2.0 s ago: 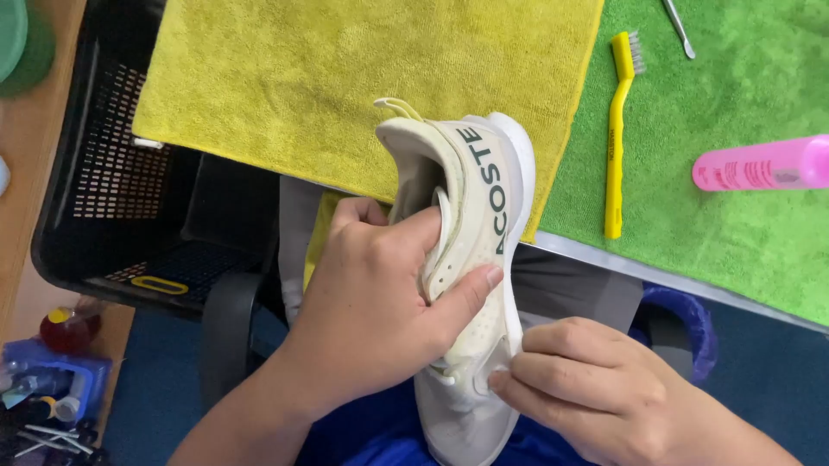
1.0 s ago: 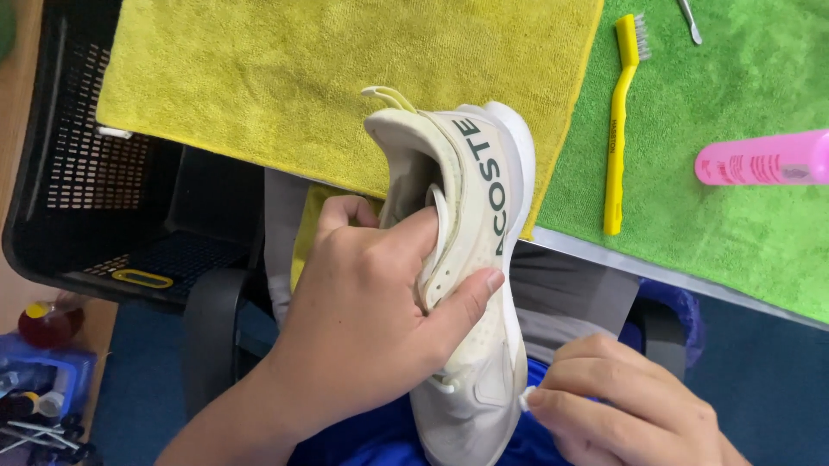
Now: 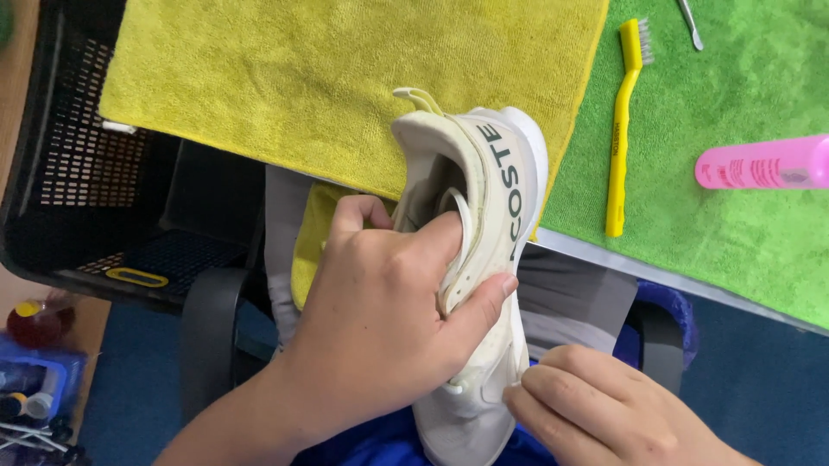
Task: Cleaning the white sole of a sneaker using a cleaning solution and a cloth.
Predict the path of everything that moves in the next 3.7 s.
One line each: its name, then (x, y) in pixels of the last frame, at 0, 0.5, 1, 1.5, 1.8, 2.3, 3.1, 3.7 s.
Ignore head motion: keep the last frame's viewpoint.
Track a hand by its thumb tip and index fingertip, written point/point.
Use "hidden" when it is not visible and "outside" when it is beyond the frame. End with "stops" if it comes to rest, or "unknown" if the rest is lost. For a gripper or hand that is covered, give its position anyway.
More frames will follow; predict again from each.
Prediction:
cream Lacoste sneaker: (482, 272) (480, 271) (482, 270) (483, 270) (481, 268) (480, 265) (464, 266) (463, 275)
small white cotton wad: (532, 397) (530, 396) (523, 382) (567, 356) (602, 335) (613, 338) (626, 341) (667, 380)
left hand: (508, 282)/(439, 286) (505, 278)/(436, 277) (508, 279)/(438, 282) (508, 278)/(439, 282) (501, 276)/(455, 263) (497, 276)/(448, 269) (478, 272)/(447, 265) (476, 275)/(420, 275)
right hand: (528, 406)/(514, 390) (552, 441)/(533, 412) (547, 431)/(517, 394) (525, 414)/(502, 386) (622, 346)/(617, 337) (534, 402)/(500, 366) (631, 356)/(640, 346) (699, 402)/(689, 386)

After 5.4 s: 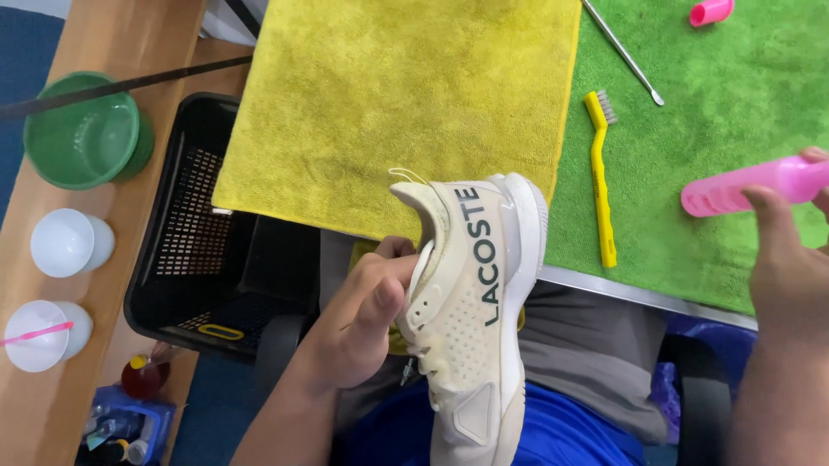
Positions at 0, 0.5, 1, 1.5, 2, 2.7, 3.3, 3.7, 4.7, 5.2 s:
cream Lacoste sneaker: (473, 311) (474, 318) (513, 316) (508, 321) (495, 324) (487, 323) (504, 323) stops
small white cotton wad: hidden hidden outside (515, 282) hidden hidden hidden hidden hidden hidden
left hand: (394, 282)/(398, 313) (436, 271)/(399, 313) (491, 267)/(444, 312) (505, 369)/(508, 313) (503, 366)/(498, 321) (508, 365)/(490, 325) (510, 363)/(484, 329) (512, 358)/(473, 334) (507, 356)/(488, 325) (513, 361)/(465, 328)

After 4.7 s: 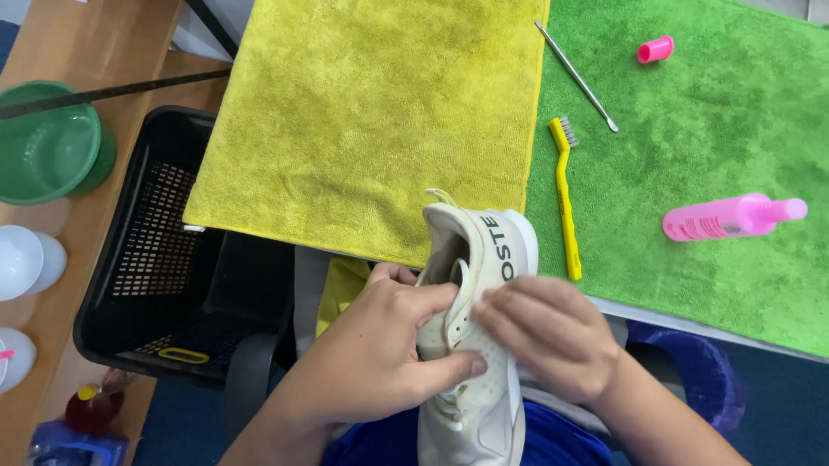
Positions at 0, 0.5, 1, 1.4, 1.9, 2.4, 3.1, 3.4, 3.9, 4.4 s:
cream Lacoste sneaker: (477, 339) (480, 339) (481, 342) (479, 337) (479, 336) (462, 320) (475, 334) stops
left hand: (482, 369)/(464, 339) (489, 374)/(442, 343) (496, 373)/(440, 348) (491, 368)/(437, 344) (489, 370)/(433, 345) (480, 366)/(434, 344) (474, 372)/(454, 310) (474, 370)/(457, 306) (474, 369)/(460, 297) (467, 373)/(454, 287)
right hand: (496, 349)/(483, 308) (518, 320)/(502, 306) (514, 330)/(493, 301) (515, 305)/(496, 289) (514, 286)/(493, 269) (468, 358)/(457, 337) (518, 304)/(482, 269) (507, 287)/(484, 258) (512, 268)/(491, 251) (583, 311)/(570, 306)

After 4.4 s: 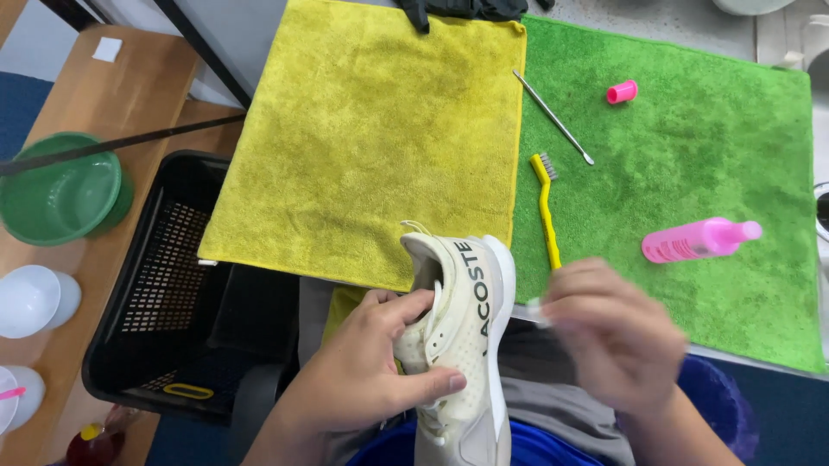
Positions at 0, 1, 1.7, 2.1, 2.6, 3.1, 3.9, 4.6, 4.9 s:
cream Lacoste sneaker: (461, 352) (452, 329) (507, 318) (447, 293) (452, 324) (455, 360) (442, 405) (439, 457) (439, 462)
small white cotton wad: (535, 312) (568, 326) hidden hidden (524, 286) (594, 290) (537, 431) hidden hidden
left hand: (459, 385)/(446, 307) (440, 376)/(428, 302) (445, 437)/(470, 390) (372, 378)/(386, 320) (440, 409)/(441, 333) (425, 440)/(437, 348) (344, 446)/(477, 419) (392, 404)/outside (408, 392)/outside
right hand: (558, 321)/(548, 318) (579, 333)/(570, 328) (545, 270)/(554, 250) (517, 253)/(510, 246) (532, 297)/(532, 291) (604, 295)/(604, 298) (544, 432)/(545, 425) outside outside/(453, 463)

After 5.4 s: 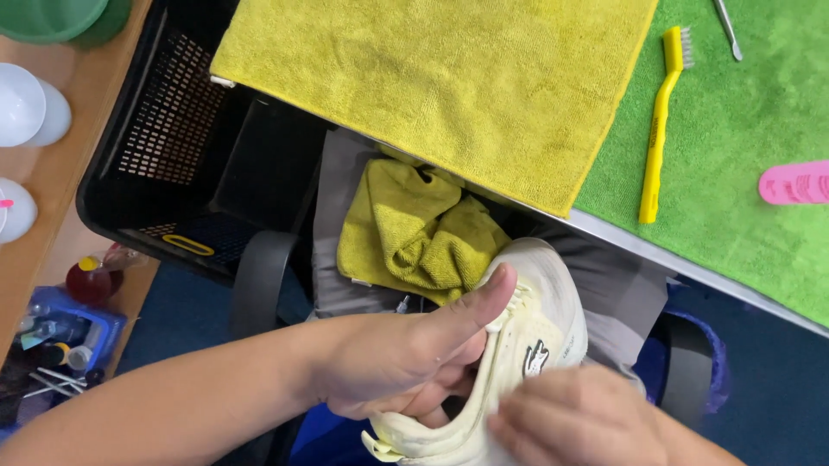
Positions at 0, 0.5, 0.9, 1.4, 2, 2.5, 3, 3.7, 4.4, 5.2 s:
cream Lacoste sneaker: (508, 356) (510, 349) (510, 344) (528, 342) (530, 348) (519, 349) (524, 349) (520, 350) (513, 350) (508, 364)
left hand: (496, 274)/(563, 402) (509, 278)/(559, 365) (505, 285)/(546, 379) (504, 260)/(577, 380) (491, 260)/(556, 406) (487, 255)/(557, 400) (489, 247)/(557, 394) (492, 248)/(557, 390) (486, 245)/(548, 395) (492, 248)/(563, 388)
right hand: (498, 428)/(515, 403) (521, 402)/(502, 390) (513, 389)/(491, 388) (566, 313)/(554, 300) (556, 324)/(527, 303) (544, 340)/(518, 315) (558, 329)/(523, 305) (546, 344)/(514, 319) (555, 377)/(519, 353) (556, 367)/(511, 346)

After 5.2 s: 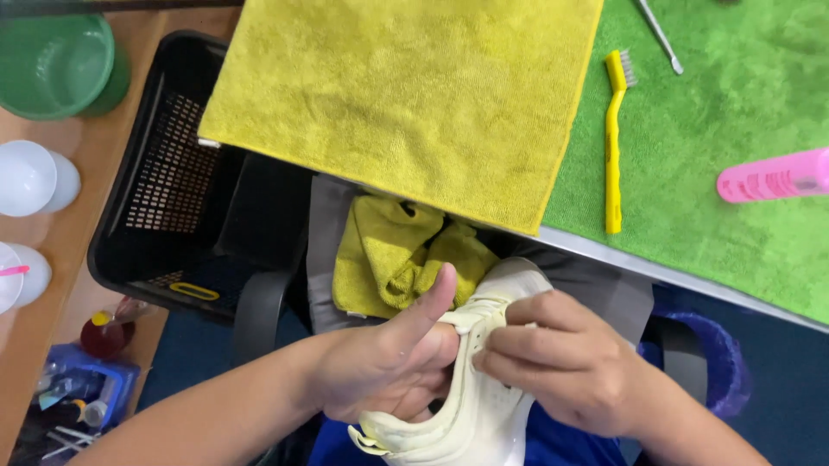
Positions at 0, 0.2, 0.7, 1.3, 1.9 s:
cream Lacoste sneaker: (477, 375) (476, 374) (473, 346) (482, 331) (507, 324)
small white cotton wad: hidden hidden (634, 334) (604, 310) (661, 317)
left hand: (448, 269)/(536, 395) (453, 268)/(530, 401) (427, 304)/(484, 351) (414, 388)/(442, 372) (440, 377)/(462, 349)
right hand: (519, 375)/(481, 358) (514, 373)/(476, 355) (645, 336)/(641, 332) (609, 326)/(614, 310) (669, 337)/(678, 333)

